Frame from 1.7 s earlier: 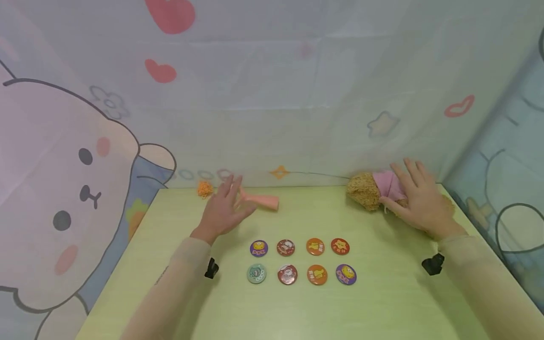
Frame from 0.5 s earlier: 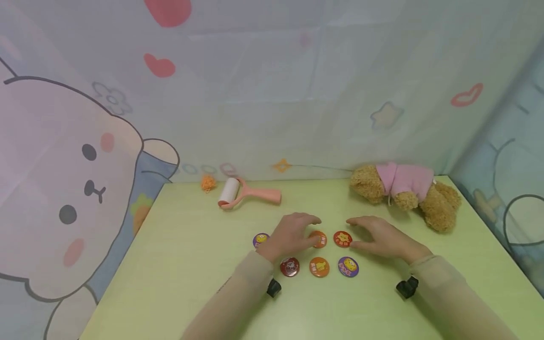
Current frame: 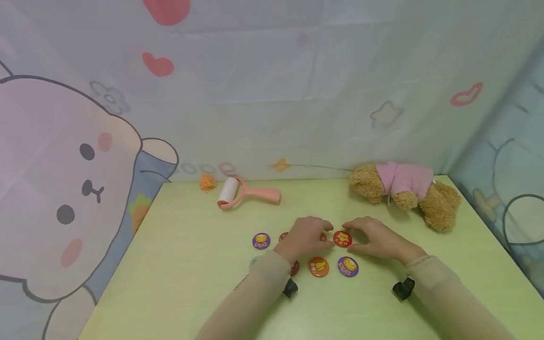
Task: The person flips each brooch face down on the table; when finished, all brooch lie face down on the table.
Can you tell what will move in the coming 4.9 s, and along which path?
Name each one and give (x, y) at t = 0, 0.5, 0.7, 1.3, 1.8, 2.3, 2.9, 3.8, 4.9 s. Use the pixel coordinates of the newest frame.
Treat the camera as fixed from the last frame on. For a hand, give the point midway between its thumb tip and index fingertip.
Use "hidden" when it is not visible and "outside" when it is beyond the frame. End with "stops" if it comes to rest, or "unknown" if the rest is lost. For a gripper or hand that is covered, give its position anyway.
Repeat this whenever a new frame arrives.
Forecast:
left hand: (328, 233) (329, 235) (328, 234) (330, 235) (332, 235) (332, 234) (333, 231) (333, 225) (334, 223)

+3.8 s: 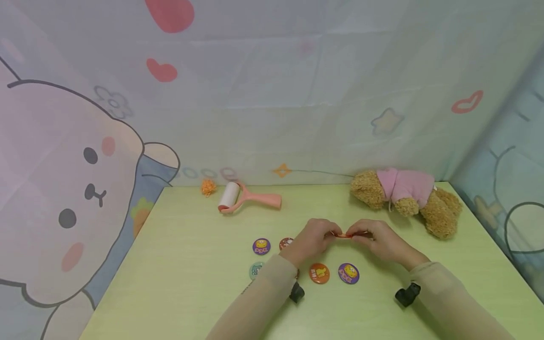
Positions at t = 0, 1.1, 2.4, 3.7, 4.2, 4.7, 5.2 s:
left hand: (334, 231) (335, 228) (338, 233) (337, 238) (336, 238) (335, 238) (324, 225)

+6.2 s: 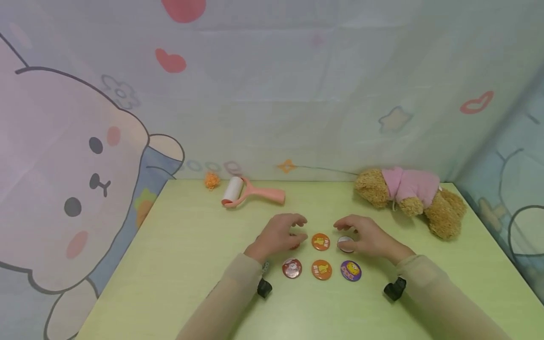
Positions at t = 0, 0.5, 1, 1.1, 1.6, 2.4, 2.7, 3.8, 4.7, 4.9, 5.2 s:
left hand: (303, 225) (306, 233) (309, 235) (311, 236) stops
right hand: (330, 230) (320, 234) stops

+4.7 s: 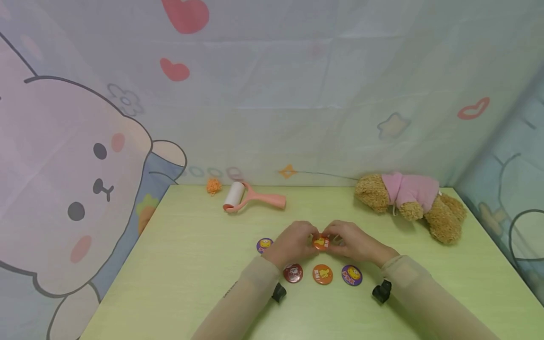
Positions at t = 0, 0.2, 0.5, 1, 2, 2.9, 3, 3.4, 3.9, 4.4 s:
left hand: (314, 240) (315, 240) (315, 241) (314, 241) (315, 239) (312, 233) stops

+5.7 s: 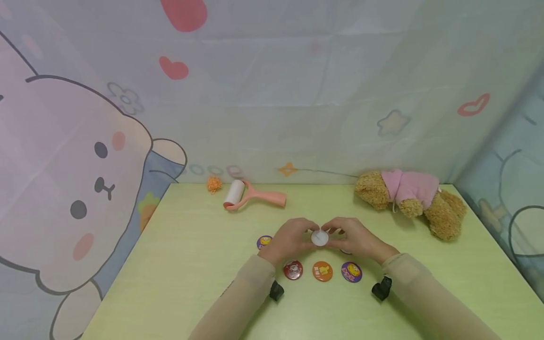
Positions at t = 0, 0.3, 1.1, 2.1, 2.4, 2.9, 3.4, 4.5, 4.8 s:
left hand: (314, 234) (314, 234) (312, 238) (313, 237) (306, 224) (291, 222) (282, 226) (285, 235) (286, 238)
right hand: (318, 233) (317, 233) (317, 236) (318, 236) (317, 236) (316, 236) (304, 232) (292, 236) (293, 237)

